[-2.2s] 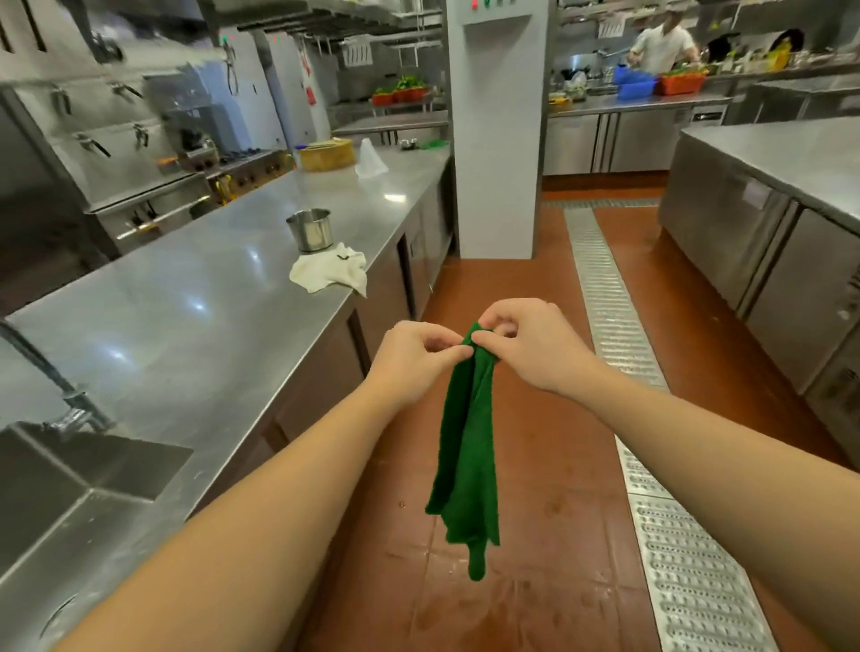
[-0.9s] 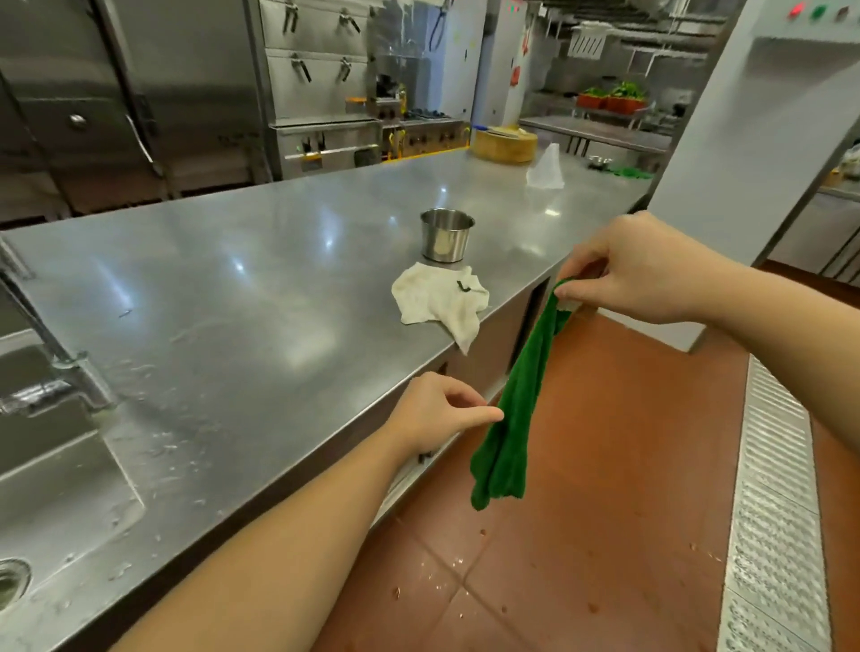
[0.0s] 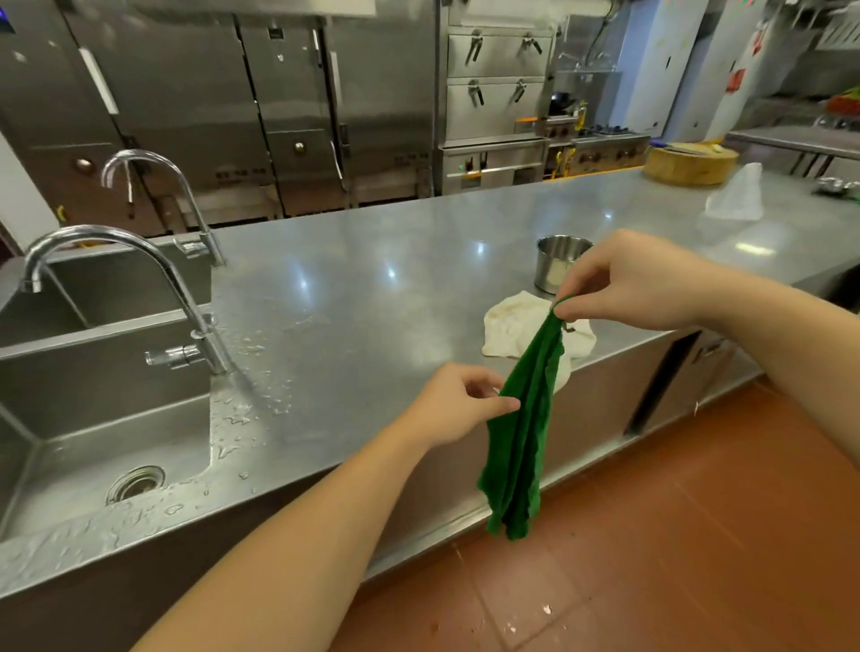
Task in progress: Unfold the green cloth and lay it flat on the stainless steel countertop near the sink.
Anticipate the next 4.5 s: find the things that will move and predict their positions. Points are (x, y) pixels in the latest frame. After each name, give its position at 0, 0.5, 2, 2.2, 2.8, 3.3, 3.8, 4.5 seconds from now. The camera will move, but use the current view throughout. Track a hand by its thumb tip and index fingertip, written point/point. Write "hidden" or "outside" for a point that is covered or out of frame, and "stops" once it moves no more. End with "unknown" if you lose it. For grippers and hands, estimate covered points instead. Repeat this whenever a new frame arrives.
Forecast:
green cloth: (523, 423) (516, 420) (420, 408) (402, 384) (387, 388) (392, 394) (385, 390) (377, 397)
left hand: (517, 402)/(514, 395) (472, 433)/(467, 440) (356, 357)/(354, 360) (351, 335)/(348, 338) (337, 354)/(333, 357) (327, 389)/(322, 394) (324, 366)/(323, 373) (283, 375)/(291, 359)
right hand: (550, 308)/(556, 315) (558, 298)/(560, 303) (484, 339)/(489, 346) (471, 323)/(475, 329) (432, 318)/(435, 322) (423, 327)/(426, 330) stops

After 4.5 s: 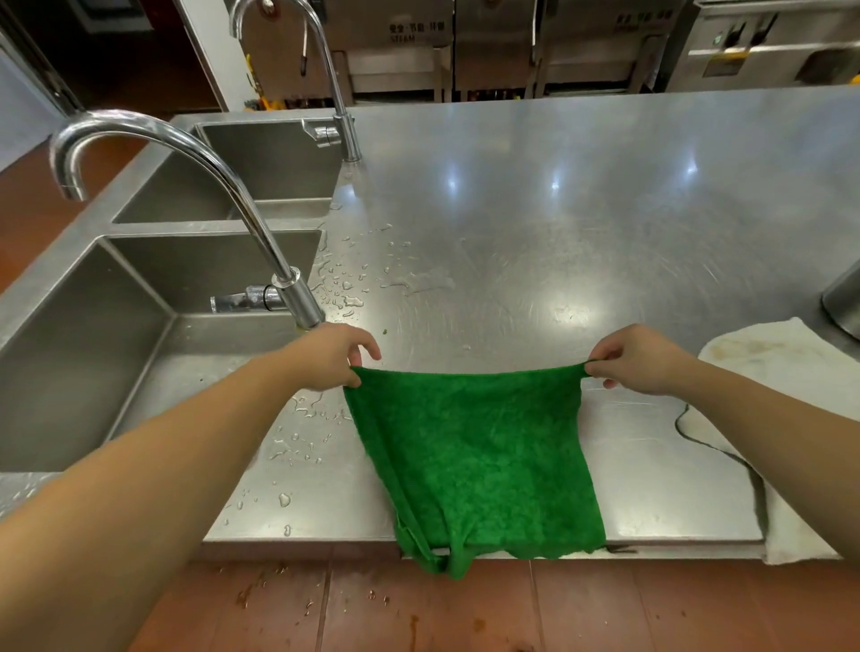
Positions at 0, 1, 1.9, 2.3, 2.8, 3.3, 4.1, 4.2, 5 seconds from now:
green cloth: (480, 464) (490, 466) (473, 481) (488, 489) (486, 484) stops
left hand: (359, 383)/(378, 357) (416, 404)/(418, 385) (415, 530)/(402, 530) (439, 549)/(401, 605) (419, 548)/(402, 596) (399, 559)/(408, 579) (341, 555)/(343, 561) (342, 555)/(345, 562) (350, 560)/(354, 573)
right hand: (587, 368)/(590, 377) (536, 394)/(533, 371) (519, 519)/(518, 475) (550, 576)/(539, 536) (552, 567)/(543, 534) (542, 562)/(532, 531) (586, 554)/(589, 558) (586, 552)/(590, 563) (595, 562)/(599, 567)

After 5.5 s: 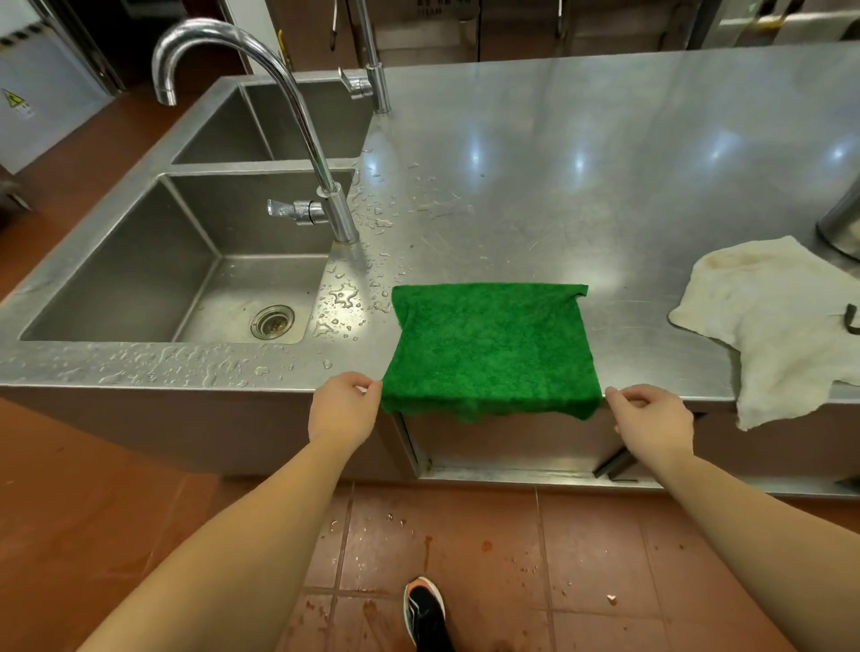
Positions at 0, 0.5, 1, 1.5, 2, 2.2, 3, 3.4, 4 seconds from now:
left hand: (377, 379)/(377, 389) (386, 291)/(386, 295) (397, 291)/(380, 278) (395, 286)/(375, 270) (404, 286)/(406, 280) (421, 295)/(421, 286) (421, 306)/(418, 287) (408, 328)/(400, 284) (341, 275)/(336, 274)
right hand: (610, 388)/(607, 401) (580, 323)/(577, 328) (578, 294)/(583, 284) (566, 294)/(596, 269) (566, 288)/(569, 284) (545, 307)/(565, 307) (540, 306)/(555, 285) (540, 312)/(556, 286) (430, 274)/(450, 268)

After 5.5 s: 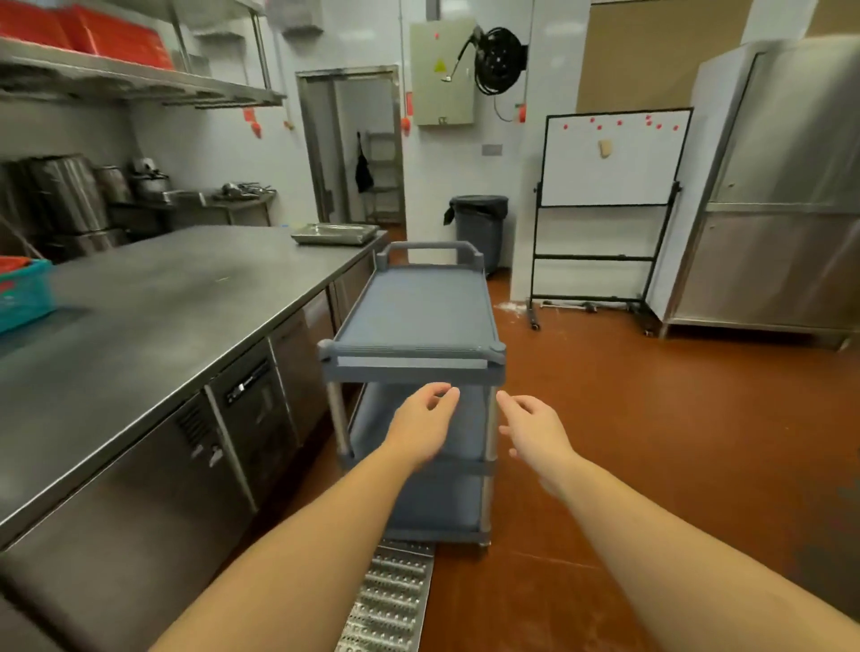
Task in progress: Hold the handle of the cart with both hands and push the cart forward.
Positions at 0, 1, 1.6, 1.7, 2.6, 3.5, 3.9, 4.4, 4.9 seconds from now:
gray utility cart: (421, 356) (421, 356) (419, 338) (417, 337) (422, 338) (419, 404) (384, 420) (300, 452) (245, 453)
left hand: (454, 386)/(453, 383) (421, 316)/(415, 315) (385, 330)/(383, 345) (382, 330)/(380, 346) (364, 333)/(346, 351) (338, 435)/(310, 461) (254, 461)/(224, 487) (110, 526)/(89, 556) (8, 538)/outside
right hand: (501, 390)/(498, 401) (447, 308)/(446, 322) (418, 336)/(424, 349) (416, 333)/(418, 342) (402, 344)/(402, 342) (383, 439)/(404, 479) (299, 475)/(313, 518) (171, 536)/(169, 586) (68, 570)/(77, 625)

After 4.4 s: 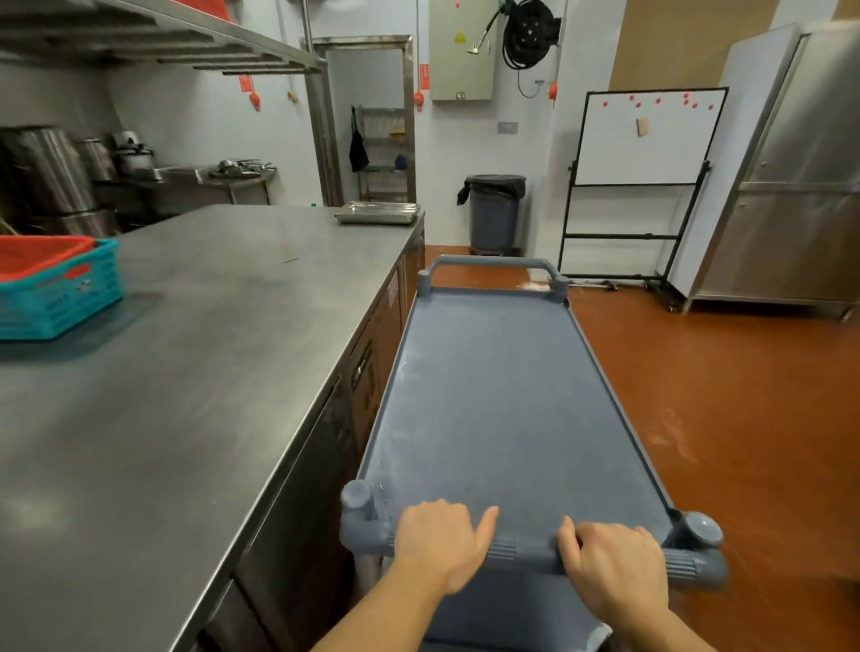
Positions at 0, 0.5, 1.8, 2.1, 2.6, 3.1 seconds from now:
gray utility cart: (504, 430) (457, 442) (425, 320) (432, 300) (431, 284) (435, 286)
left hand: (498, 508)/(456, 541) (403, 527)/(364, 566) (405, 358)/(384, 383) (411, 333)/(391, 356) (411, 316)/(395, 335) (413, 300)/(414, 309)
right hand: (562, 514)/(597, 562) (481, 554)/(503, 608) (450, 367)/(464, 390) (452, 341)/(466, 363) (453, 326)/(464, 347) (453, 317)/(458, 332)

